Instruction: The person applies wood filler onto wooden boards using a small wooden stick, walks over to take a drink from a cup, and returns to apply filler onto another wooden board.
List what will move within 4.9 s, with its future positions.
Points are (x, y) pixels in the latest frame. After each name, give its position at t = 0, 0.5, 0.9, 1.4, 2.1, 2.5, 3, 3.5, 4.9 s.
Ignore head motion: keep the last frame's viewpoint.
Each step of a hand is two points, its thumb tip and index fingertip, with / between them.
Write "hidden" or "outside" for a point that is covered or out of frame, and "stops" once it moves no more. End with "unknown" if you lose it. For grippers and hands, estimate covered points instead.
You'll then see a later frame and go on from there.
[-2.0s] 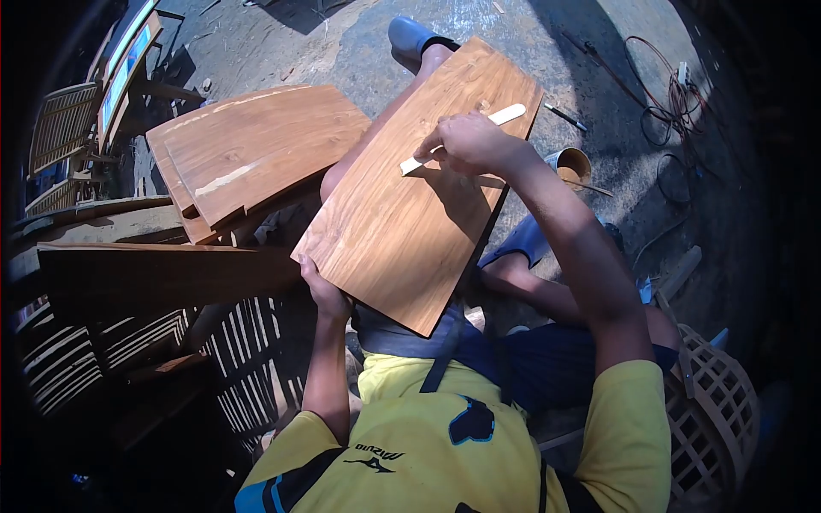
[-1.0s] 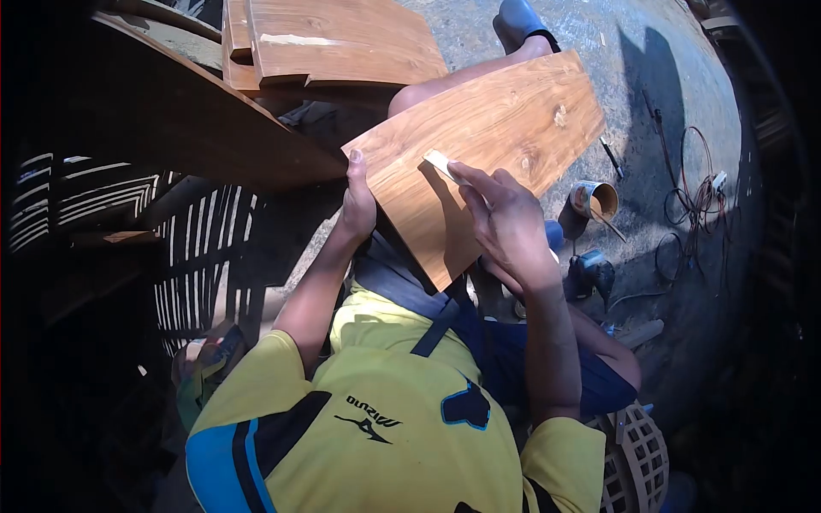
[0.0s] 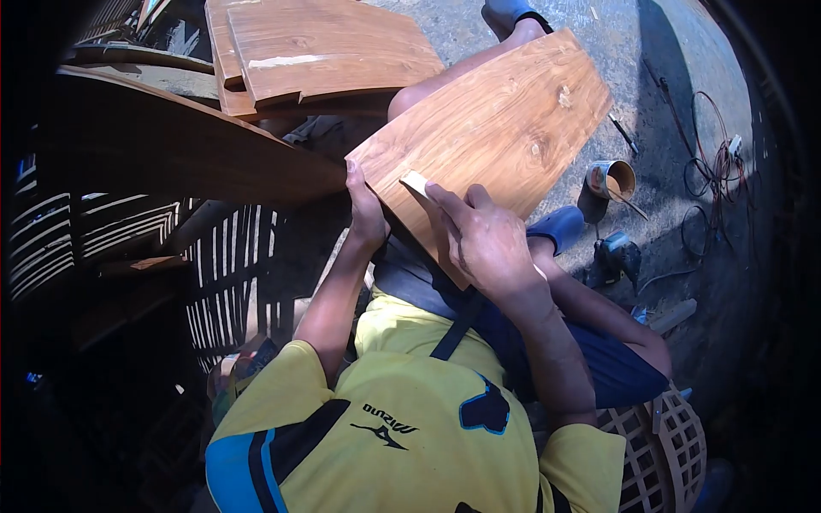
wooden board with two knots: (481, 147) (484, 136) (500, 120) stops
flat pale wooden spatula stick: (434, 198) (532, 182) (612, 210) (628, 206) (614, 215) (628, 234) (655, 209) (627, 183) (635, 200)
thin filler-stained stirring stick: (627, 203) (627, 203) (627, 203) (627, 203) (627, 203) (627, 203) (620, 201) (616, 193) (642, 196)
left hand: (352, 156)/(397, 138) (327, 167)/(368, 160) outside/(671, 419) unknown
right hand: (444, 217)/(439, 194) (541, 191)/(533, 177) (627, 199)/(617, 180) (624, 209)/(623, 194) (613, 217)/(614, 212) (636, 230)/(627, 225) (648, 203)/(652, 207) (629, 197)/(631, 197) (638, 209)/(638, 209)

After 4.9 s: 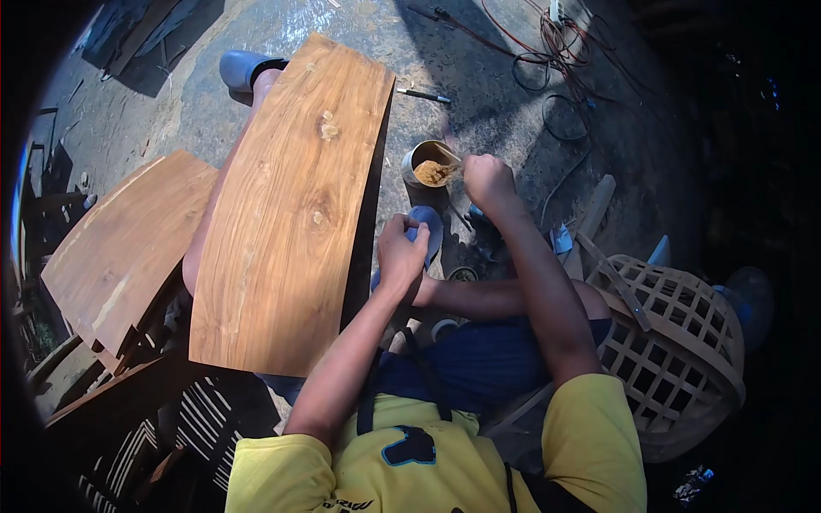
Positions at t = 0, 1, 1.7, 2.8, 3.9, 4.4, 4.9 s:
wooden board with two knots: (290, 203) (290, 200) (290, 203) (289, 224) stops
flat pale wooden spatula stick: (459, 163) (459, 171) (461, 173) (297, 225) (294, 197) (302, 185) (305, 171)
left hand: (422, 226)/(412, 226) (189, 363)/(189, 326) (197, 361)/(197, 329) (194, 354)/(201, 321) stops
right hand: (468, 170)/(470, 167) (467, 175)/(459, 175) (470, 180)/(459, 174) (307, 236)/(293, 218) (300, 202)/(289, 189) (305, 189)/(296, 178) (279, 200)/(269, 194)

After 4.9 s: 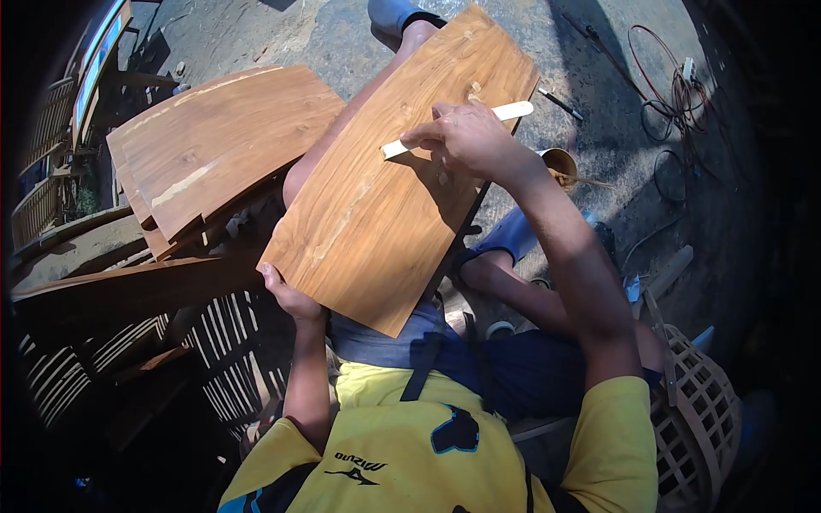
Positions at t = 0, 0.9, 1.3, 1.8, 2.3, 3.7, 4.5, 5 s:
wooden board with two knots: (395, 174) (396, 171) (404, 163) (400, 165) (394, 171) (395, 173) (391, 181) (386, 189)
flat pale wooden spatula stick: (457, 130) (484, 130) (477, 125) (450, 105) (440, 146) (460, 128) (434, 153) (401, 199)
right hand: (421, 147)/(410, 136) (446, 134)/(439, 123) (472, 124)/(468, 110) (456, 103)/(450, 94) (442, 150)/(437, 139) (453, 129)/(450, 119) (437, 162)/(436, 148) (405, 209)/(395, 190)

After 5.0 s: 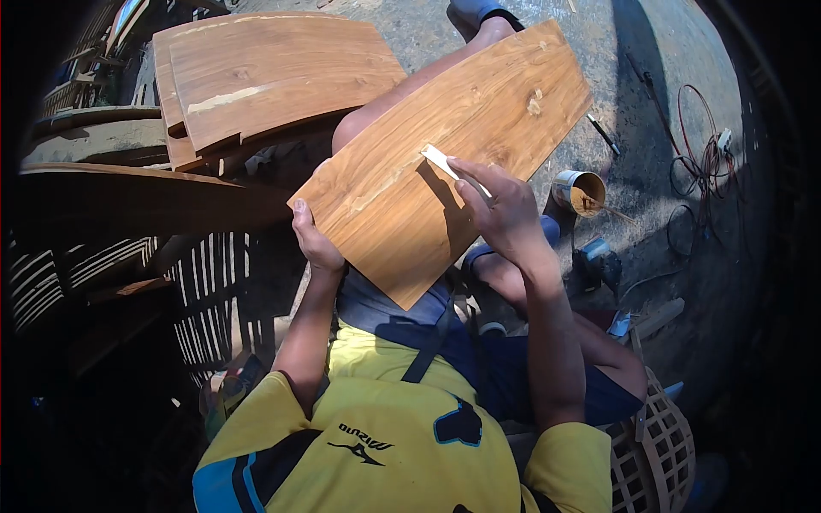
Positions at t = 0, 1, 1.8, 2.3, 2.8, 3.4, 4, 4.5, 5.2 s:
wooden board with two knots: (443, 162) (428, 171) (440, 168) (459, 149) (454, 147) (453, 146) (460, 141) (472, 140) (487, 149)
flat pale wooden spatula stick: (462, 174) (397, 231) (391, 233) (529, 166) (510, 141) (516, 128) (522, 122) (545, 138) (535, 208)
left hand: (298, 201)/(326, 170) (286, 206)/(324, 171) (286, 205)/(323, 167) (284, 206)/(313, 175) (285, 206)/(315, 177) (281, 205)/(310, 176) (283, 205)/(312, 175) (283, 205)/(315, 172) (311, 194)/(335, 164)
right hand: (463, 185)/(457, 163) (407, 247)/(397, 221) (402, 252)/(397, 226) (536, 171)/(525, 159) (518, 139)/(504, 129) (512, 127)/(509, 114) (522, 125)/(519, 113) (540, 140)/(537, 129) (535, 177)/(527, 170)

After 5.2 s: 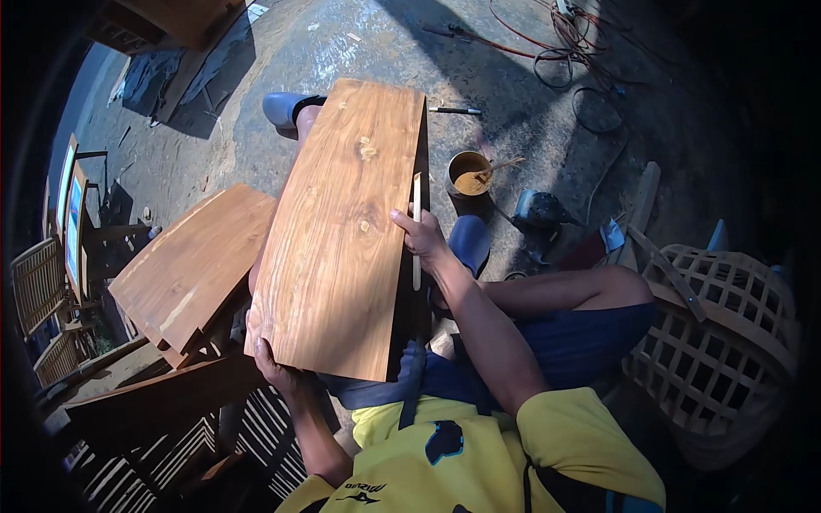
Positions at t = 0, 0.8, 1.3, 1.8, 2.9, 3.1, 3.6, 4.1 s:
wooden board with two knots: (341, 226) (325, 225) (326, 192) (322, 175) (160, 208) (155, 218) (159, 245) (151, 270)
flat pale wooden spatula stick: (417, 231) (432, 187) (436, 195) (442, 186) (427, 236) (421, 245) (428, 243) (433, 243)
left hand: (256, 340)/(261, 311) (186, 349)/(185, 268) (173, 331)/(178, 250) (161, 301)/(193, 226) (47, 234)/(58, 237) (56, 265)/(66, 270) (64, 298)/(64, 297) (55, 284)/(49, 278)
right hand: (394, 211)/(390, 209) (406, 181)/(404, 185) (407, 184)/(397, 182) (410, 181)/(407, 181) (414, 166)/(408, 165) (403, 176)/(398, 172) (409, 176)/(404, 172) (412, 180)/(406, 175)

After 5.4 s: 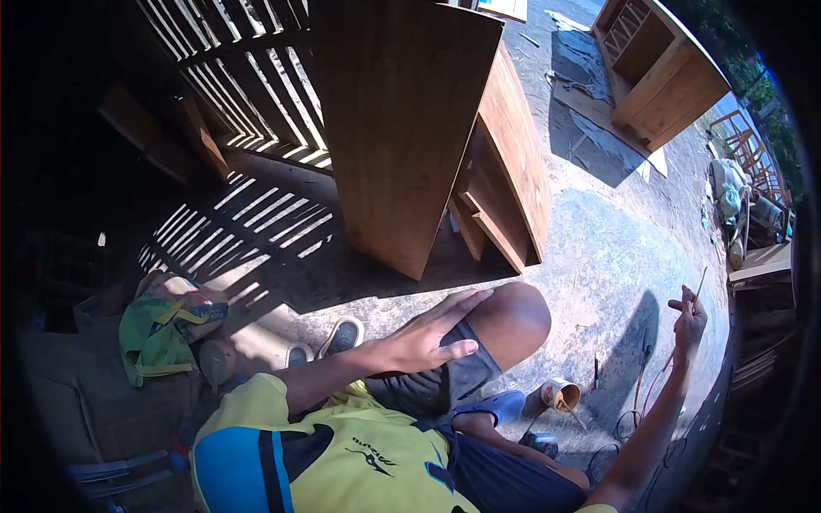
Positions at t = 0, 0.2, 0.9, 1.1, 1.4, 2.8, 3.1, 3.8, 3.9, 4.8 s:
flat pale wooden spatula stick: (697, 295) (681, 301) (634, 431) outside outside hidden (144, 44) (109, 75) (109, 70) (116, 92)
left hand: (470, 335)/(475, 280) (529, 355)/(540, 285) (563, 406)/(554, 366) unknown
right hand: (687, 293)/(682, 287) (672, 301)/(665, 296) (626, 435)/(620, 440) outside outside (197, 35)/(214, 41) (137, 50)/(146, 55) (102, 84)/(110, 81) (102, 79)/(113, 71) (106, 100)/(113, 103)

